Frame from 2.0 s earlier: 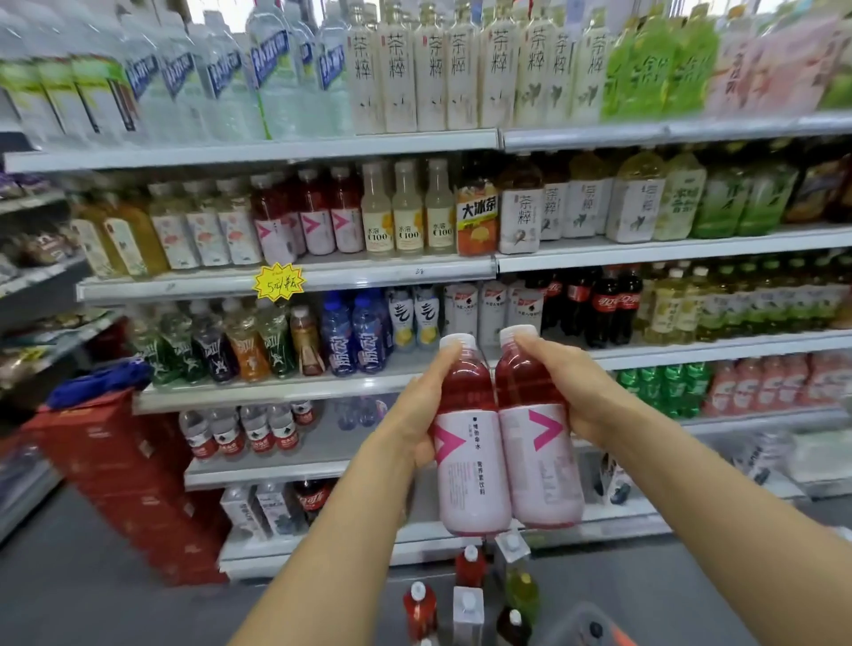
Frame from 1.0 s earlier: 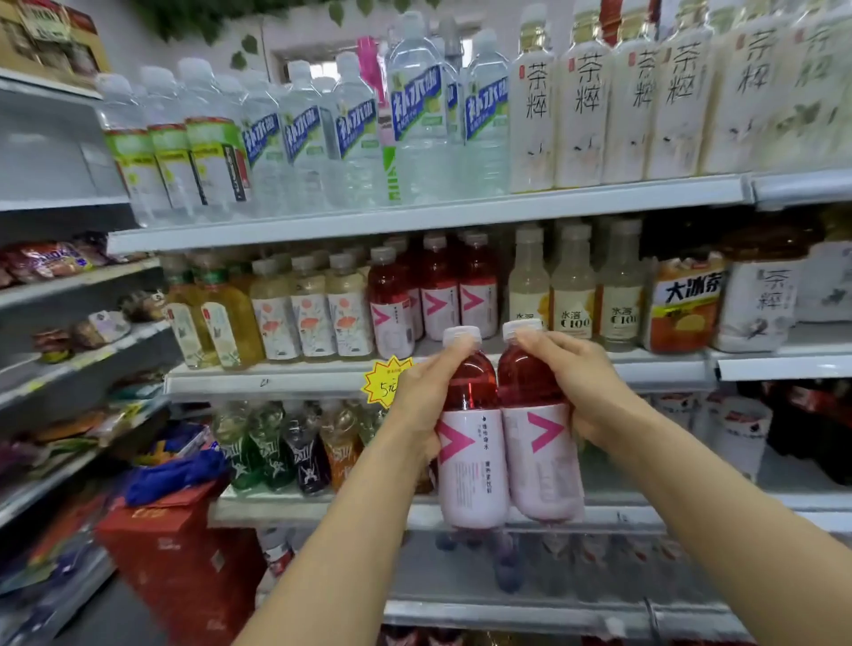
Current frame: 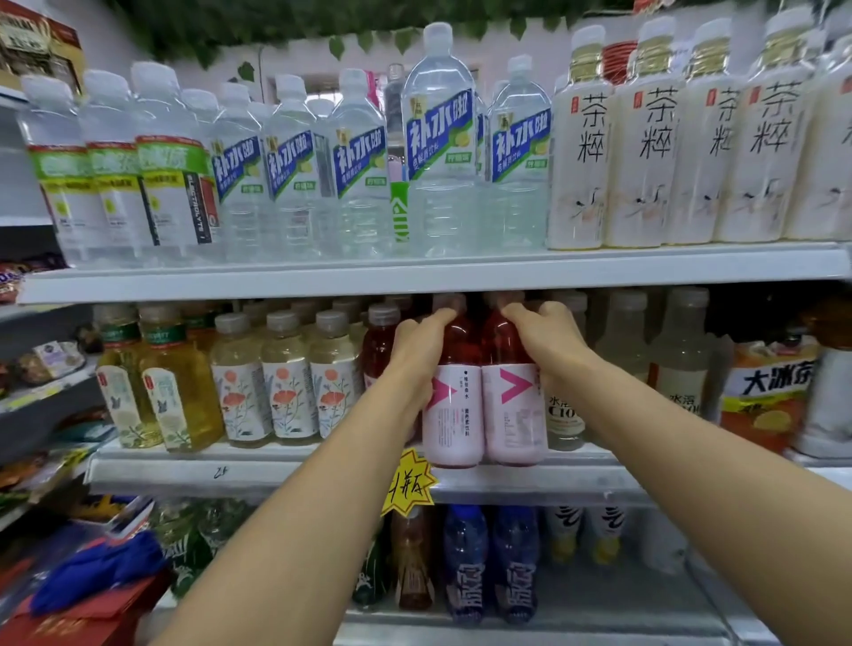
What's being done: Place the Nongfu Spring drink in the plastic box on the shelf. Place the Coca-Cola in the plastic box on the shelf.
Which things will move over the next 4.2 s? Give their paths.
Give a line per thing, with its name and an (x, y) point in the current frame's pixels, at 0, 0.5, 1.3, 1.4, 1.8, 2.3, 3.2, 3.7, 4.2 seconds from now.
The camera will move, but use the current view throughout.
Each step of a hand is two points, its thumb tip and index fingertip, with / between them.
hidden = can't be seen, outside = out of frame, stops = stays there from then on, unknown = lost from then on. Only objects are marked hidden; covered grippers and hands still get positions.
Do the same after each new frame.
red Nongfu Spring drink bottle: (453, 386) (454, 380) (452, 384) (451, 383) (450, 382) (447, 380) (430, 371) stops
red Nongfu Spring drink bottle: (513, 384) (506, 379) (504, 385) (504, 384) (504, 381) (503, 380) (488, 373) stops
left hand: (462, 308)/(453, 322) (458, 308)/(438, 305) (445, 317)/(433, 320) (441, 319)/(432, 320) (439, 319)/(427, 316) (443, 321)/(429, 323) (429, 456)/(428, 441) (442, 579)/(438, 551) outside
right hand: (503, 301)/(510, 315) (509, 320)/(508, 331) (499, 327)/(504, 323) (499, 329)/(499, 321) (506, 328)/(499, 320) (504, 332)/(497, 322) (653, 441)/(645, 423) (698, 527)/(678, 508) outside

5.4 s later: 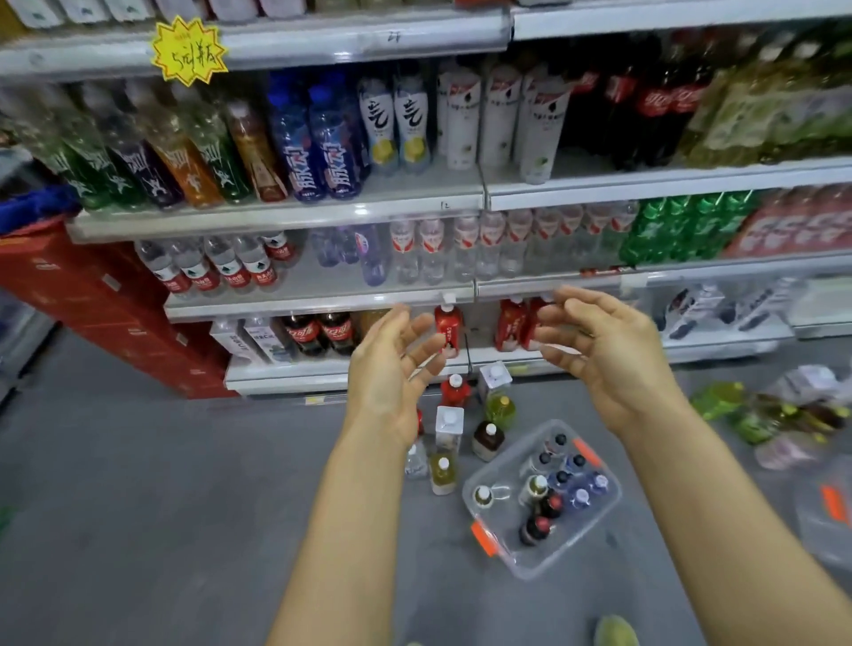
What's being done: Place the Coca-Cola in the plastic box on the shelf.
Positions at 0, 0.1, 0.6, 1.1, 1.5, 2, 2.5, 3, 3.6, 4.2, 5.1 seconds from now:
Coca-Cola bottle: (535, 529) (535, 529) (535, 529) (535, 529) (535, 529) (535, 529) (539, 530) (535, 531) (533, 508) (590, 481) (720, 375)
Coca-Cola bottle: (550, 506) (550, 506) (550, 506) (550, 506) (550, 506) (550, 506) (553, 509) (552, 513) (552, 487) (616, 451) (799, 338)
left hand: (409, 310)/(418, 306) (459, 317)/(464, 312) (601, 366)/(597, 364) (557, 408)/(556, 408) (548, 442)/(549, 444) (561, 518)/(550, 510) (558, 536)/(522, 520) (552, 535)/(529, 522) (541, 502)/(515, 493) (576, 461)/(567, 457) (707, 334)/(704, 335)
right hand: (568, 305)/(552, 295) (605, 309)/(589, 299) (701, 338)/(691, 330) (619, 376)/(606, 374) (595, 422)/(590, 423) (582, 496)/(569, 490) (563, 518)/(547, 499) (554, 516)/(548, 503) (552, 491)/(536, 472) (595, 432)/(585, 438) (791, 288)/(750, 302)

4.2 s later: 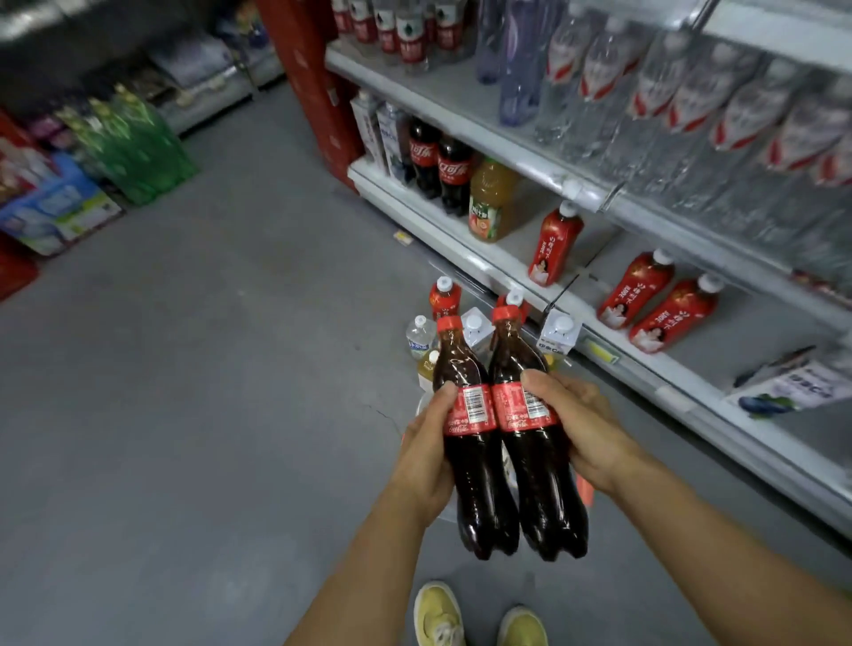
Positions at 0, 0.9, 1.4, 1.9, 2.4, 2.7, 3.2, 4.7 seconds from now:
Coca-Cola bottle: (473, 437) outside hidden hidden hidden hidden outside outside
Coca-Cola bottle: (532, 434) outside hidden hidden hidden hidden outside outside
left hand: (463, 388)/(479, 394) (767, 55)/(810, 205) unknown

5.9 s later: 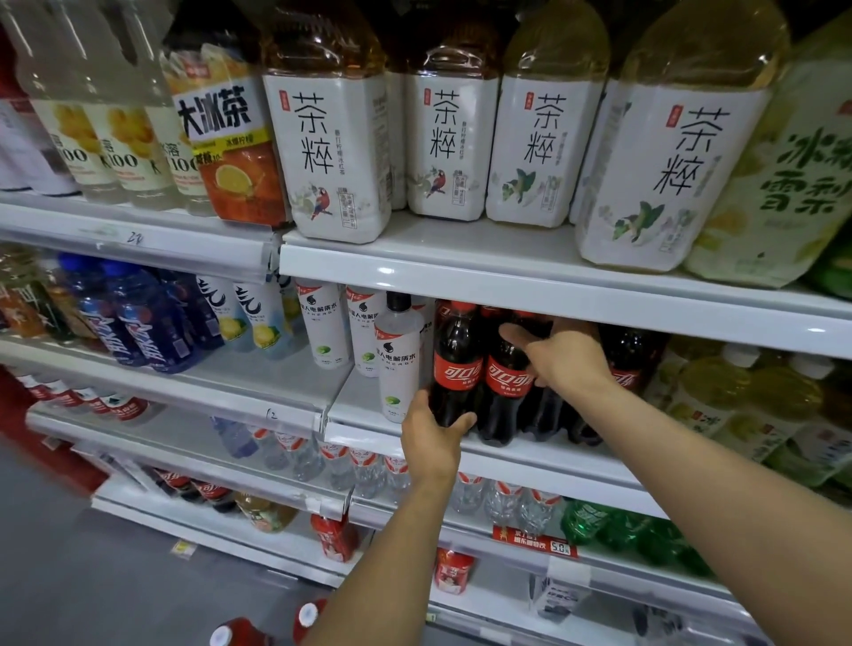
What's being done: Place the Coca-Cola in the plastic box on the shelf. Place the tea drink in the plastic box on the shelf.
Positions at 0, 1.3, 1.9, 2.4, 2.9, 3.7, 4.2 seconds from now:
Coca-Cola bottle: (506, 378) (502, 368) (500, 367) (508, 361) stops
left hand: (476, 413)/(447, 398) (455, 408)/(437, 393) (459, 417)/(441, 404) (439, 465)/(427, 448) (370, 572)/(368, 555) outside outside
right hand: (497, 322)/(530, 322) (503, 308)/(514, 320) (517, 320)/(523, 318) (508, 405)/(531, 365) (439, 537)/(444, 525) outside outside

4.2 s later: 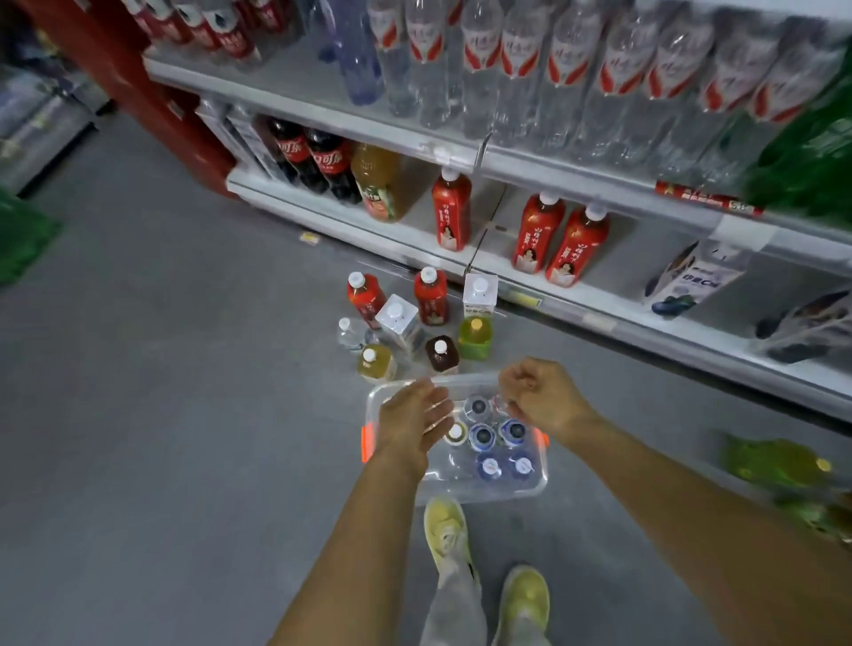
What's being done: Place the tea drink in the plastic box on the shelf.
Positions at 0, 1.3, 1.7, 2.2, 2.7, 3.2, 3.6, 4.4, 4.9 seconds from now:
white-label tea bottle: hidden (395, 412) (400, 410) (401, 414) (397, 432) (394, 442) (380, 468) hidden hidden
white-label tea bottle: (455, 433) (450, 433) (447, 434) (437, 433) (436, 429) (443, 431) (463, 432) hidden hidden
left hand: (432, 384)/(438, 384) (411, 423)/(388, 403) (419, 415)/(389, 399) (416, 418)/(394, 405) (409, 434)/(388, 413) (401, 440)/(380, 410) (369, 418)/(374, 399) unknown
right hand: (504, 384)/(505, 388) (461, 438)/(458, 419) (451, 440)/(447, 417) (436, 442)/(432, 423) (432, 442)/(430, 414) (430, 435)/(426, 399) (411, 407)/(422, 389) unknown

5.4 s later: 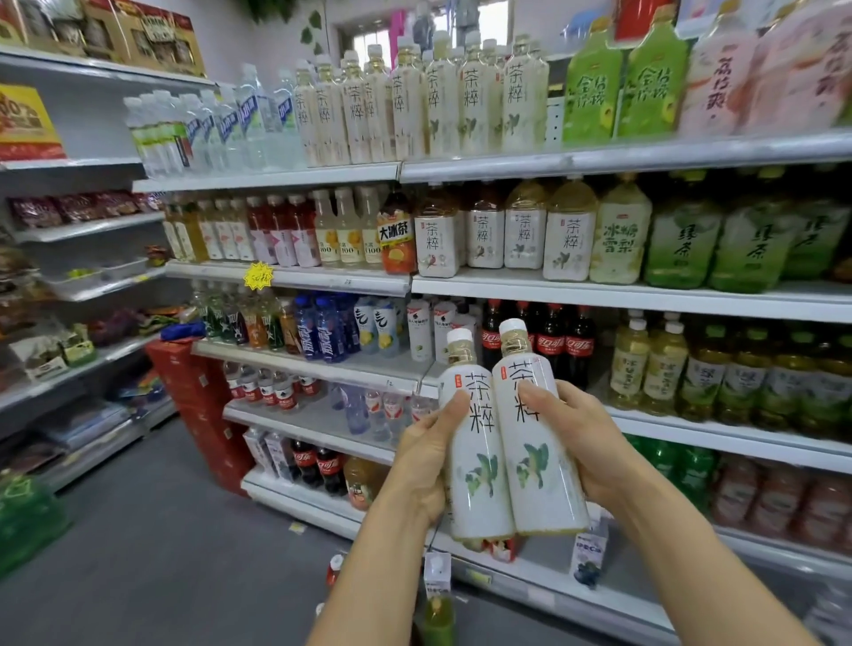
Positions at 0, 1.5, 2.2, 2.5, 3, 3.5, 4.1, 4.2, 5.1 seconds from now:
white-label tea bottle: (474, 440) (460, 218) (485, 98) (483, 72) (481, 84) (480, 96) stops
white-label tea bottle: (535, 430) (506, 215) (527, 90) (523, 64) (518, 79) (516, 91) stops
left hand: (477, 403)/(480, 410) (476, 207)/(456, 200) (499, 79)/(488, 80) (500, 56)/(489, 53) (498, 77)/(482, 68) (498, 93)/(476, 82) (498, 128)/(464, 110) stops
right hand: (518, 386)/(515, 386) (492, 185)/(511, 184) (510, 56)/(524, 63) (511, 33)/(518, 39) (503, 61)/(518, 56) (501, 89)/(521, 72) (497, 127)/(519, 111) stops

